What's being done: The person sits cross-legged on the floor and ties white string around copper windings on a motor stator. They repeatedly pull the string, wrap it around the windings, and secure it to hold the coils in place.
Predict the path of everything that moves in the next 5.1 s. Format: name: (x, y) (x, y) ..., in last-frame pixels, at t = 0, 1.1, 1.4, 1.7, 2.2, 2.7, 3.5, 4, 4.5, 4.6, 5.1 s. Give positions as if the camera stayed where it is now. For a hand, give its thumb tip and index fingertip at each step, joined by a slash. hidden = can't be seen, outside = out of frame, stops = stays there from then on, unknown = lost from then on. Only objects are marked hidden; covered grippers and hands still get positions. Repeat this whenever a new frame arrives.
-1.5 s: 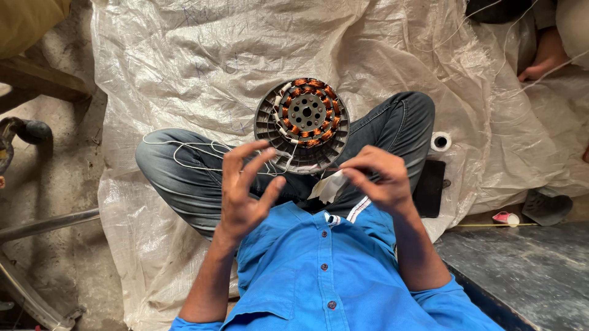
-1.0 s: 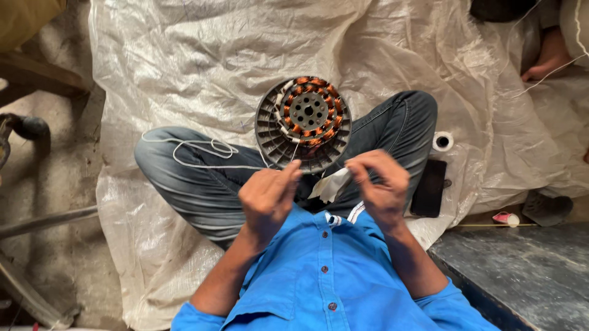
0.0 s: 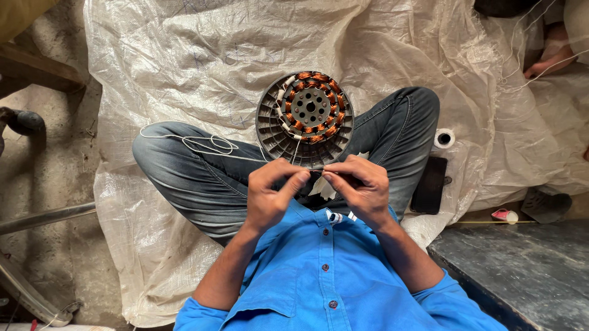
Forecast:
white string: (225, 152) (217, 146) (216, 146) (214, 147) (216, 147) (225, 153) (249, 174) (295, 166) (287, 162) (290, 159) (311, 162)
left hand: (303, 176)/(305, 173) (286, 144)/(281, 136) (296, 152)/(296, 144) (296, 148)/(289, 144) (296, 149)/(290, 144) (276, 198)/(276, 197) (306, 222)/(310, 222) (292, 185)/(307, 184) (288, 178)/(299, 175) (288, 172)/(297, 167) (293, 174)/(296, 170)
right hand: (325, 176)/(327, 167) (317, 125)/(315, 119) (310, 125)/(310, 118) (309, 123)/(309, 117) (310, 122)/(311, 114) (309, 172)/(307, 155) (317, 238)/(311, 201) (509, 142)/(504, 136) (309, 163)/(317, 158) (306, 191)/(309, 187) (366, 172)/(377, 158)

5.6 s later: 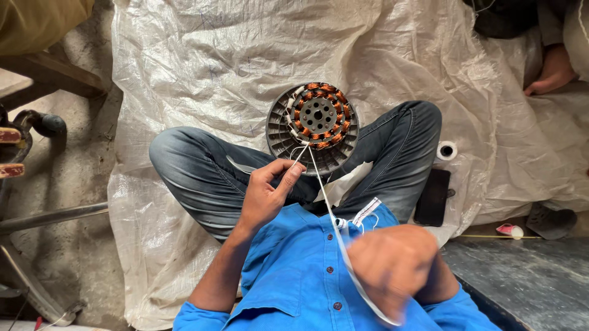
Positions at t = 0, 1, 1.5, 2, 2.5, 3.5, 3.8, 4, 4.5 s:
white string: (327, 202) (340, 232) (340, 227) (345, 227) (348, 230) (341, 229) stops
left hand: (298, 170)/(302, 168) (305, 182)/(311, 181) (297, 175)/(307, 168) (300, 168)/(313, 161) (313, 145)/(321, 144) (311, 163)/(311, 154) stops
right hand: (356, 251)/(349, 241) (316, 168)/(327, 156) (343, 222)/(344, 218) (361, 179)/(364, 161) (322, 173)/(324, 166) (331, 175)/(327, 169) (330, 173)/(330, 168) (328, 166)/(327, 162) (322, 150)/(322, 145)

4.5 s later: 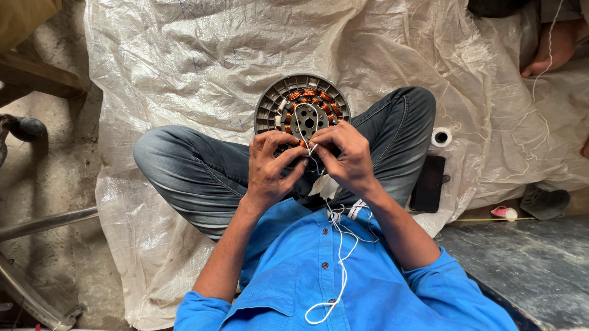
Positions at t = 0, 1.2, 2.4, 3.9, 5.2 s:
white string: (338, 228) (339, 227) (346, 221) (352, 262) (351, 234)
left hand: (306, 162)/(305, 152) (307, 162)/(305, 152) (306, 157)/(307, 147) (300, 155)/(303, 145) (321, 232)/(322, 192)
right hand: (317, 149)/(316, 144) (307, 133)/(312, 129) (353, 235)/(353, 224) (303, 192)/(305, 194) (325, 215)/(324, 206)

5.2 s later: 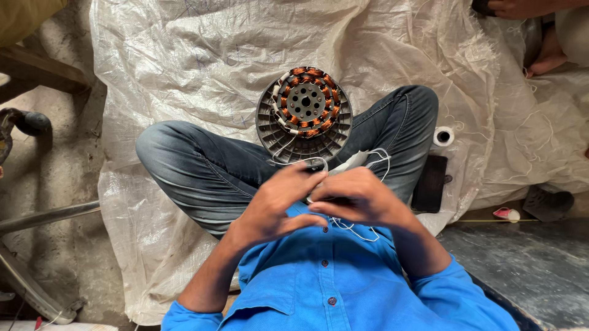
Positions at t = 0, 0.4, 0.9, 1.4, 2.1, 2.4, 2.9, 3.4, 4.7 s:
white string: (345, 223) (265, 140) (283, 158) (210, 150) (211, 157) (255, 150) (218, 158) (257, 183) (219, 155)
left hand: (316, 222)/(317, 182) (147, 146)/(156, 141) (271, 160)/(275, 155) (293, 176)/(294, 152) (301, 196)/(301, 159) (222, 147)/(232, 149) (195, 163)/(209, 168) (253, 177)/(252, 183) (304, 196)/(306, 187)
right hand: (319, 205)/(319, 196) (389, 126)/(391, 121) (325, 158)/(327, 151) (306, 166)/(308, 157) (307, 180)/(308, 172) (343, 160)/(341, 151) (330, 160)/(326, 151) (315, 209)/(319, 204) (337, 183)/(330, 173)

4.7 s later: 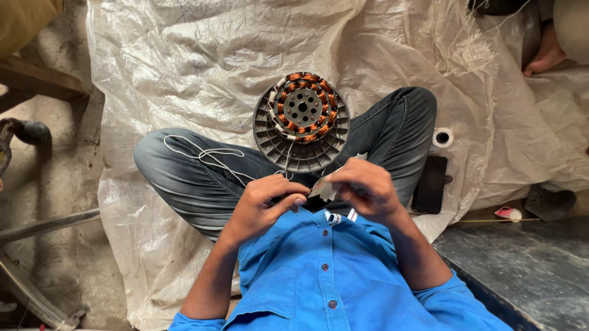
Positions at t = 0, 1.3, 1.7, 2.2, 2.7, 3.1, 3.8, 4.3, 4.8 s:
white string: (221, 161) (217, 161) (214, 158) (216, 158) (216, 160) (240, 179) (273, 187) (286, 185) (299, 162)
left hand: (305, 201)/(307, 192) (285, 162)/(282, 152) (293, 154)/(281, 144) (290, 148)/(284, 144) (295, 160)/(296, 153) (304, 190)/(302, 178) (321, 203)/(329, 197) (314, 247)/(321, 238) (303, 185)/(312, 186)
right hand: (338, 188)/(331, 178) (320, 155)/(323, 152) (317, 127)/(318, 123) (309, 124)/(311, 120) (308, 135)/(310, 118) (287, 231)/(271, 220) (323, 257)/(307, 253) (339, 189)/(325, 183) (421, 126)/(448, 110)

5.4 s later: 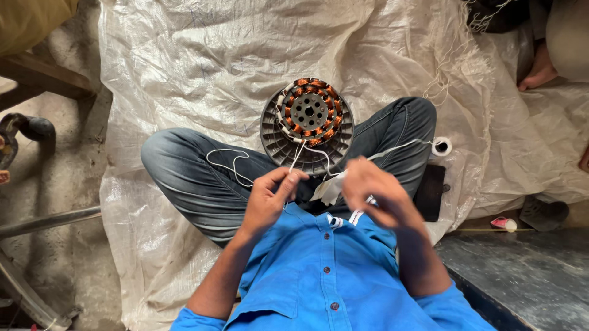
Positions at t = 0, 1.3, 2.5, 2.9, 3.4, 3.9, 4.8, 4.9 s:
white string: (318, 154) (300, 155) (306, 210) (304, 215) (302, 211) (303, 205) (297, 202) (297, 202)
left hand: (296, 176)/(307, 179) (291, 169)/(302, 171) (294, 175)/(303, 176) (296, 170)/(307, 172) (298, 158)/(311, 163) (297, 141)/(300, 131) (300, 153)/(300, 140) (300, 152)/(300, 140)
right hand: (340, 201)/(347, 193) (301, 162)/(307, 160) (299, 166)/(304, 163) (316, 236)/(321, 229) (308, 170)/(302, 159) (312, 161)/(316, 157) (307, 133)/(311, 128) (307, 131)/(311, 127)

